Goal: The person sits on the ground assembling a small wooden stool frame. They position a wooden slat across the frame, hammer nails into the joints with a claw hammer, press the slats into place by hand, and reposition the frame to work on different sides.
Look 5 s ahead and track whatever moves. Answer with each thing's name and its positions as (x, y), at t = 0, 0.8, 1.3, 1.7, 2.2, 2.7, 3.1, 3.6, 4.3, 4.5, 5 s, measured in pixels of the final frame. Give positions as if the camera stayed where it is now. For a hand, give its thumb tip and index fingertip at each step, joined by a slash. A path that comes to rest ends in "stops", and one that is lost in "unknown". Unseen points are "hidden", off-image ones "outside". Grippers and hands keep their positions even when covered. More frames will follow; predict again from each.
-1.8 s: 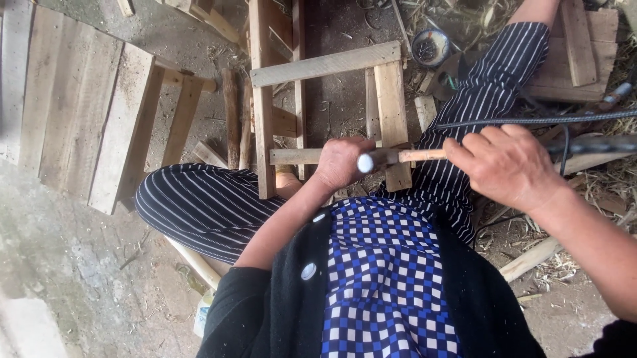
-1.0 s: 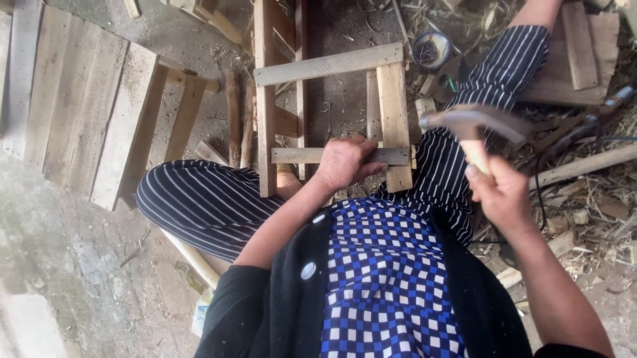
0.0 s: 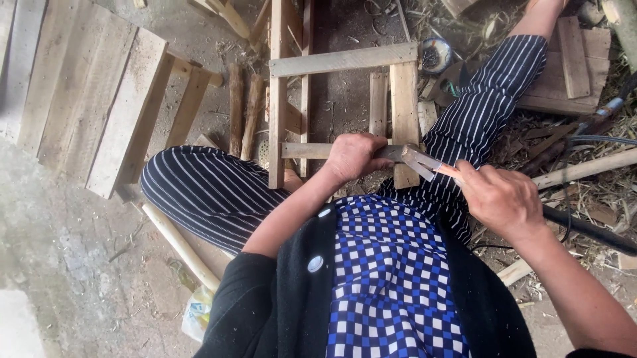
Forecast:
claw hammer with wooden handle: (443, 170) (546, 129) (523, 145) hidden hidden hidden hidden hidden hidden hidden hidden
wooden stool frame: (343, 99) (348, 104) (356, 98) (364, 96) (361, 91) (361, 93) (362, 92) (362, 94) (359, 93) (358, 93) (352, 95)
left hand: (386, 164)/(377, 150) (359, 165)/(359, 139) (302, 163)/(276, 115) (302, 154)/(283, 129) (295, 152)/(276, 120) (300, 149)/(286, 131) (294, 149)/(286, 131) (294, 148)/(288, 134) (301, 150)/(285, 112) (310, 154)/(291, 111) (395, 159)/(384, 142)
right hand: (458, 167)/(461, 164) (542, 142)/(546, 129) (525, 142)/(524, 141) (513, 134)/(511, 128) (410, 160)/(419, 121) (397, 156)/(409, 126) (398, 159)/(407, 133) (396, 159)/(406, 134) (394, 157)/(403, 133) (393, 157)/(403, 133) (396, 165)/(426, 115)

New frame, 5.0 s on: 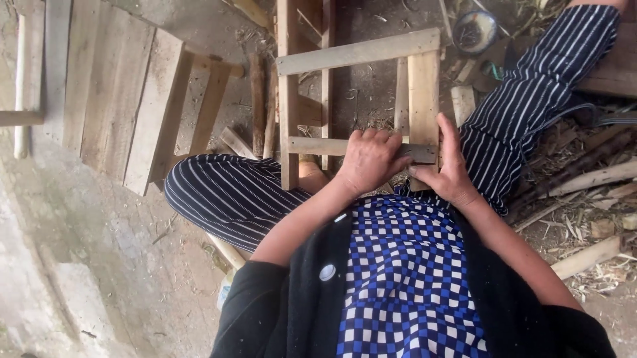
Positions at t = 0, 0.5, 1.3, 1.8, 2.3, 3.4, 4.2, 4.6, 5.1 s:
claw hammer with wooden handle: hidden hidden hidden hidden hidden (609, 129) (453, 155) (449, 166) (449, 166)
wooden stool frame: (358, 94) (356, 100) (351, 99) (351, 100) (350, 101) (352, 103) (348, 98) (347, 98) (347, 103)
left hand: (407, 162)/(395, 143) (409, 153)/(394, 153) (405, 152)/(394, 146) (405, 151)/(394, 148) (403, 152)/(392, 145) (405, 154)/(395, 149) (405, 148)/(391, 151) (407, 147)/(386, 157) (405, 148)/(379, 157)
right hand: (407, 170)/(441, 114) (422, 161)/(434, 119) (420, 154)/(423, 126) (421, 151)/(430, 120) (591, 131)/(626, 115) (591, 142)/(605, 134) (474, 160)/(471, 150) (468, 168)/(468, 157) (468, 164)/(469, 160)

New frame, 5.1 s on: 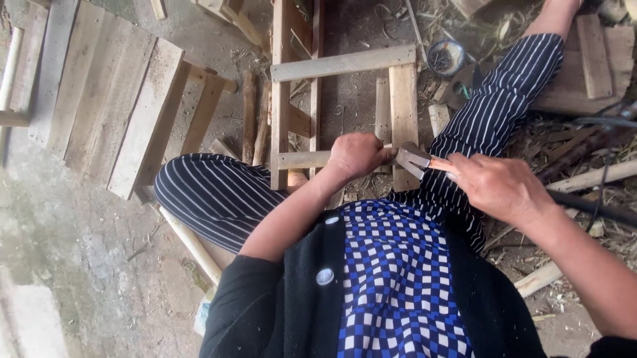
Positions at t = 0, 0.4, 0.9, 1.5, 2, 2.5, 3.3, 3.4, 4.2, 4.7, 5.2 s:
claw hammer with wooden handle: (438, 164) (442, 165) (445, 164) (562, 114) (560, 145) hidden hidden hidden hidden hidden hidden
wooden stool frame: (343, 104) (343, 101) (343, 99) (344, 101) (355, 102) (362, 100) (361, 99) (358, 99) (360, 91) (361, 93) (367, 87)
pale round wooden stick: hidden hidden hidden hidden (390, 141) (390, 141) (405, 138) (404, 138) (241, 197) (244, 141) (278, 143)
left hand: (397, 149)/(372, 158) (397, 150)/(371, 159) (396, 148)/(370, 157) (393, 150)/(367, 157) (358, 168)/(348, 130) (312, 168)/(283, 131) (421, 158)/(419, 141) (420, 154)/(417, 142) (290, 202)/(278, 190) (277, 132)/(270, 106) (297, 143)/(290, 133)
right hand: (456, 162)/(457, 159) (461, 167)/(457, 160) (467, 168)/(459, 156) (550, 135)/(556, 120) (555, 148)/(566, 139) (462, 135)/(482, 104) (403, 163)/(404, 126) (403, 160)/(403, 127) (403, 155)/(426, 105) (398, 152)/(432, 99) (421, 146)/(436, 104)

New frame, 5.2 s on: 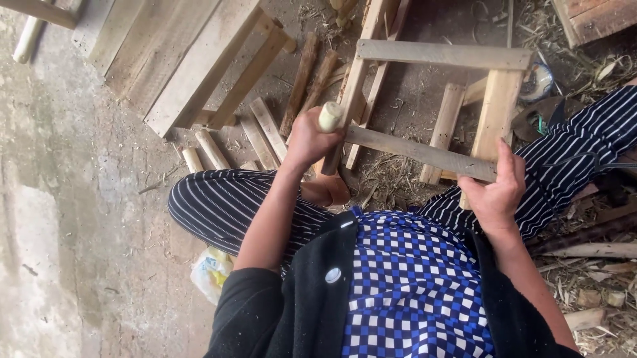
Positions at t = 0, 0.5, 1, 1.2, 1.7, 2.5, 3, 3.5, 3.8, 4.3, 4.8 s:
wooden stool frame: (430, 97) (445, 96) (439, 93) (439, 94) (445, 101) (441, 94) (439, 99) (439, 103) (440, 104) stops
pale round wooden stick: (327, 134) (323, 148) (320, 151) (320, 152) (338, 143) (337, 139) (333, 138) (339, 140) (335, 143) (343, 144) (338, 143)
left hand: (340, 135)/(335, 122) (348, 143)/(349, 122) (348, 154)/(349, 119) (348, 154)/(349, 118) (360, 154)/(360, 117) (362, 156)/(359, 115) (362, 151)/(356, 125) (359, 154)/(356, 125) (361, 156)/(355, 127) (368, 157)/(358, 129) (365, 160)/(355, 130)
right hand: (466, 175)/(499, 139) (485, 167)/(510, 134) (459, 150)/(453, 136) (455, 153)/(451, 140) (457, 151)/(458, 141) (440, 157)/(445, 142) (438, 160)/(442, 144) (531, 147)/(551, 121) (441, 156)/(442, 135) (374, 157)/(371, 140) (372, 160)/(368, 141)

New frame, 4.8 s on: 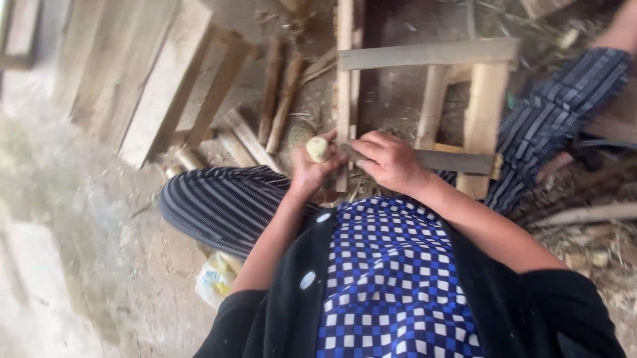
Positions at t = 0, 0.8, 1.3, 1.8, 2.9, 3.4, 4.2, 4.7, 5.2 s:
wooden stool frame: (418, 99) (409, 92) stops
pale round wooden stick: (317, 152) (315, 149) (314, 147) (312, 148) (314, 152) (309, 139) (324, 132) (343, 144) (350, 151)
left hand: (349, 162)/(335, 134) (345, 161)/(337, 130) (343, 158)/(335, 129) (343, 159)/(334, 130) (338, 163)/(334, 132) (335, 148)/(336, 139) (340, 143)/(347, 130) (350, 155)/(358, 136) (351, 159)/(357, 142)
right hand: (356, 162)/(349, 144) (353, 157)/(345, 140) (350, 157)/(337, 137) (349, 153)/(333, 134) (343, 153)/(330, 144) (341, 151)/(331, 142) (348, 145)/(341, 136) stops

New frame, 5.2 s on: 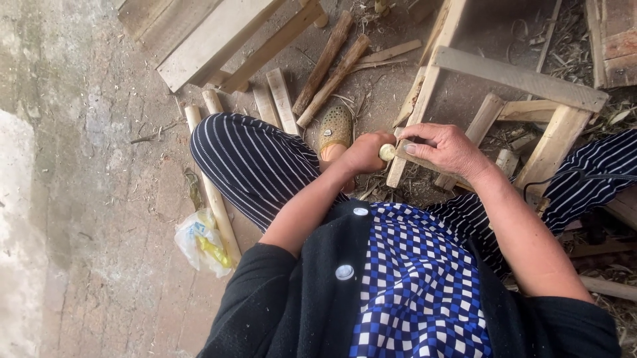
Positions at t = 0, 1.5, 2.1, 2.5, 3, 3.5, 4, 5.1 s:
wooden stool frame: (493, 119) (493, 116) (491, 117) (493, 121) (492, 130) (495, 132) (483, 126) (466, 112)
left hand: (384, 161)/(395, 147) (416, 169)/(407, 122) (408, 173)/(409, 129) (402, 153)/(409, 121) (405, 154)/(405, 123) (404, 156)/(405, 126) (389, 150)/(391, 123) (394, 148)/(399, 123)
right hand: (405, 150)/(399, 137) (404, 146)/(395, 133) (405, 148)/(395, 133) (406, 151)/(400, 123) (523, 145)/(554, 115) (519, 177)/(592, 148) (510, 166)/(567, 142) (534, 125)/(533, 126)

